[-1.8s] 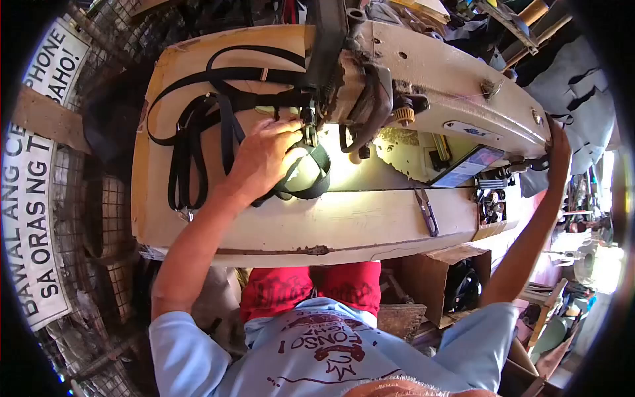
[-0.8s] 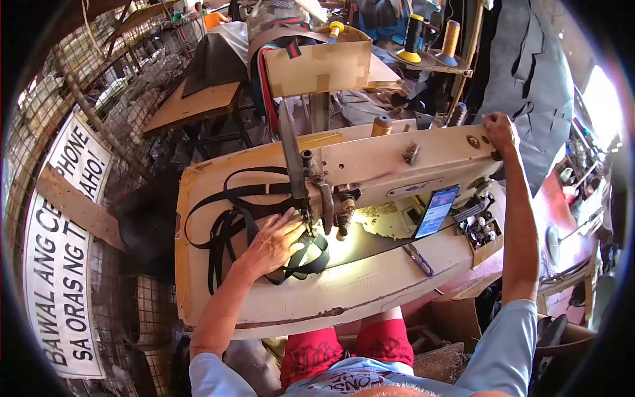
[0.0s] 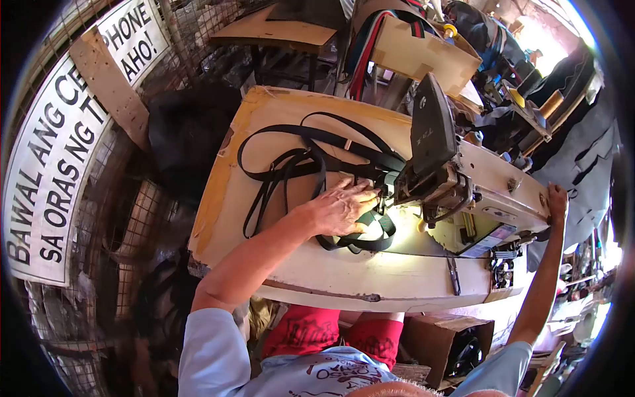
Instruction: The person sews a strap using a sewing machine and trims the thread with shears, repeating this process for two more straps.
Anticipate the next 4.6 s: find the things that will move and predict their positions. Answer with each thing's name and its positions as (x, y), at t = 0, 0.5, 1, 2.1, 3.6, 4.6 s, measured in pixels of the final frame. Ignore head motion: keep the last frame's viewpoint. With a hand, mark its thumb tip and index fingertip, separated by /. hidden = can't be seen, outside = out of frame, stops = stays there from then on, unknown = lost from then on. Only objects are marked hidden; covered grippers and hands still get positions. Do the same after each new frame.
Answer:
black strap with metal clips: (352, 223) (358, 225) (369, 224) (371, 228) (381, 232) (381, 230)
left hand: (363, 228)/(376, 198) (361, 231)/(376, 202) (368, 230)/(379, 202) (364, 222)/(377, 202) (379, 241)/(381, 203) (366, 208)/(375, 202)
right hand: (551, 181)/(552, 189) (551, 191)/(550, 179) (548, 185)/(547, 171) (555, 205)/(560, 195) (551, 190)/(553, 183) (556, 206)/(556, 188)

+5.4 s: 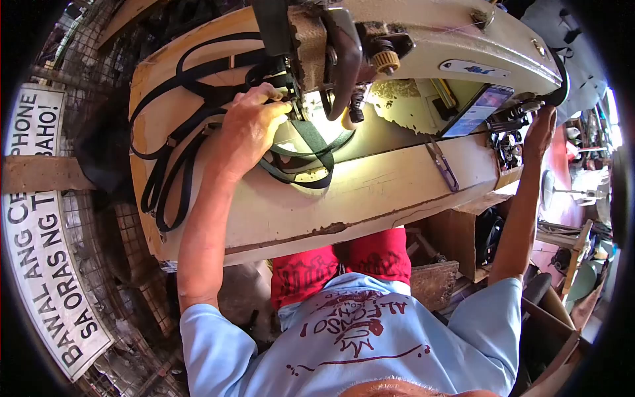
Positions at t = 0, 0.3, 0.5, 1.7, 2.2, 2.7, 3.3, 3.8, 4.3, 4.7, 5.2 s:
black strap with metal clips: (193, 73) (193, 73) (193, 73) (193, 73) (193, 73) (179, 153) (174, 181) (171, 192) (167, 195) (163, 195) (156, 207)
black strap with metal clips: (303, 144) (299, 139) (303, 130) (319, 174) (322, 170) (298, 176) stops
purple thread shears: (443, 166) (443, 166) (443, 166) (441, 164) (442, 162) (443, 162) (316, 202) (269, 183) (273, 160) stops
left hand: (276, 118)/(287, 107) (274, 125)/(286, 111) (281, 137)/(284, 119) (291, 143)/(287, 130) (290, 141)/(285, 132) (226, 166)/(223, 135) (232, 175)/(223, 155) (233, 176)/(218, 149) (234, 181)/(226, 144) (230, 181)/(219, 149) (225, 189)/(213, 156)
right hand: (552, 108)/(546, 97) (470, 155)/(497, 124) (317, 212)/(315, 168) (446, 168)/(447, 156) (450, 173)/(458, 156) (451, 169)/(451, 158) (317, 224)/(313, 204) (272, 198)/(272, 182) (283, 173)/(285, 163) (285, 180)/(287, 169) (282, 170)/(282, 160)

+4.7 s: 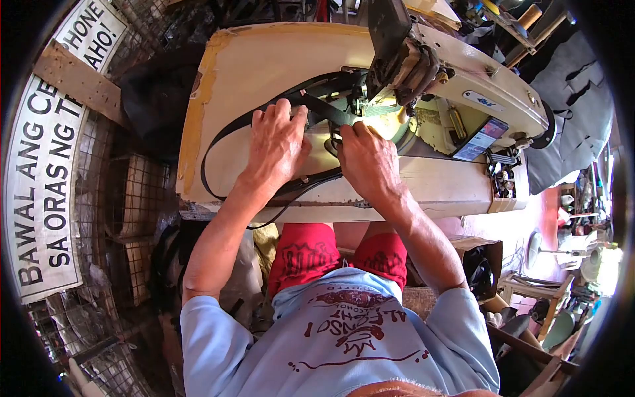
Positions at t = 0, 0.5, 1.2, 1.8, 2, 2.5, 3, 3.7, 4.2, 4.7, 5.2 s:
black strap with metal clips: (260, 115) (258, 118) (242, 101) (194, 84) (153, 87) (140, 85) (444, 273) (539, 307) hidden hidden hidden
black strap with metal clips: (319, 177) (319, 177) (319, 177) (319, 177) (319, 177) (319, 177) (319, 177) (319, 177) (319, 177) (319, 177) (306, 182)
purple thread shears: (334, 136) (333, 140) (445, 175) (448, 179) stops
left hand: (299, 138)/(302, 109) (297, 140)/(300, 110) (216, 122)/(231, 104) (120, 35)/(121, 1) unknown
right hand: (347, 147)/(350, 140) (343, 142)/(344, 135) (442, 174)/(450, 162) (282, 182)/(314, 92) (200, 175)/(215, 71) (231, 85)/(227, 73) (427, 306)/(464, 261) (551, 301)/(551, 312) (452, 275)/(454, 280) (483, 264)/(486, 261) (542, 191)/(548, 187)

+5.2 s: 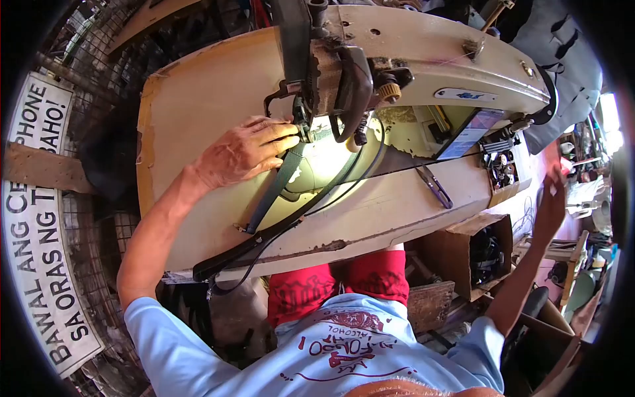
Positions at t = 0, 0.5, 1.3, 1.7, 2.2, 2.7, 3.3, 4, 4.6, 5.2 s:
black strap with metal clips: (283, 208) (278, 207) (279, 206) (282, 199) (290, 202) (318, 214) (323, 203) (345, 193) (350, 186) (321, 168)
left hand: (276, 161)/(297, 139) (283, 159)/(296, 142) (285, 159)/(295, 144) (285, 156)/(296, 141) (288, 164)/(297, 147) (295, 163)/(296, 145) (305, 170)/(296, 144) (313, 180)/(298, 145) stops
right hand: (549, 178)/(555, 170) (550, 97)/(548, 89) (536, 54)/(533, 45) (548, 83)/(548, 68) (546, 77)/(543, 73) (548, 80)/(549, 72) (485, 136)/(491, 118) (365, 138)/(365, 112) (358, 157)/(367, 122) (354, 110)/(357, 94)

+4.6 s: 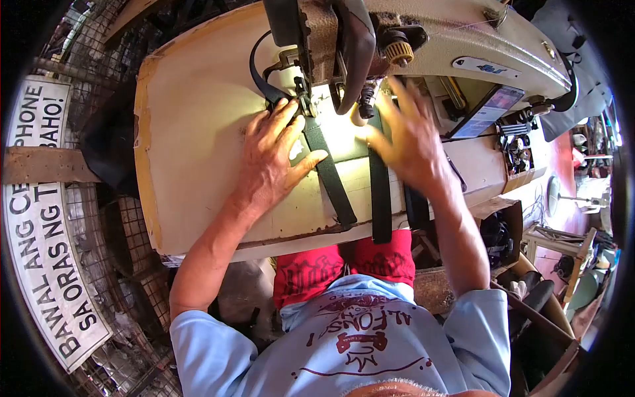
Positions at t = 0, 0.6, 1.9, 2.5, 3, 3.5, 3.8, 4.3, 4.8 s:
black strap with metal clips: (357, 164) (325, 144) (330, 132) (321, 131) (320, 131) (322, 130) (322, 133) (330, 128) (328, 122)
left hand: (319, 156)/(301, 119) (321, 157)/(302, 117) (313, 142)/(298, 111) (290, 117)/(296, 101) (291, 117)/(297, 102) (290, 119)/(298, 103) (292, 117)/(297, 102) (295, 130)/(297, 110) (296, 122)/(292, 106)
right hand: (365, 132)/(376, 94) (361, 82)/(365, 64) (554, 45)/(549, 26) (557, 51)/(551, 32) (580, 72)/(576, 57) (573, 87)/(567, 84) (563, 119)/(570, 119) (395, 110)/(389, 86) (375, 125)/(381, 94)

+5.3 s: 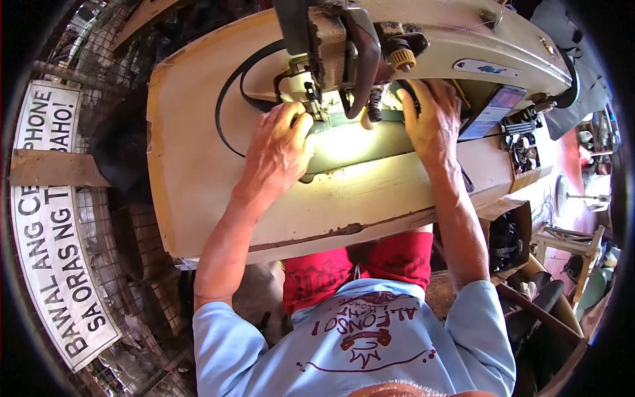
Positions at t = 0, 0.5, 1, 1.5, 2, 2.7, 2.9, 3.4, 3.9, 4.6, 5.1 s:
black strap with metal clips: (332, 119) (328, 118) (301, 106) (298, 102) (297, 102) (280, 101) (273, 97) (246, 82) stops
left hand: (310, 138)/(308, 118) (309, 138)/(311, 122) (306, 136)/(308, 115) (307, 133)/(310, 120) (306, 130)/(308, 112) (305, 134)/(305, 104) (308, 131)/(303, 103) (238, 124)/(233, 118) (299, 258)/(295, 246) (214, 249)/(204, 247) (193, 255)/(188, 255)
right hand: (404, 95)/(410, 77) (381, 127)/(377, 108) (563, 76)/(564, 58) (552, 35)/(552, 27) (554, 42)/(552, 33) (567, 61)/(563, 60) (576, 81)/(570, 77) (569, 83)/(568, 73) (570, 76)/(569, 69) (567, 65)/(565, 60) (568, 68)/(566, 63)

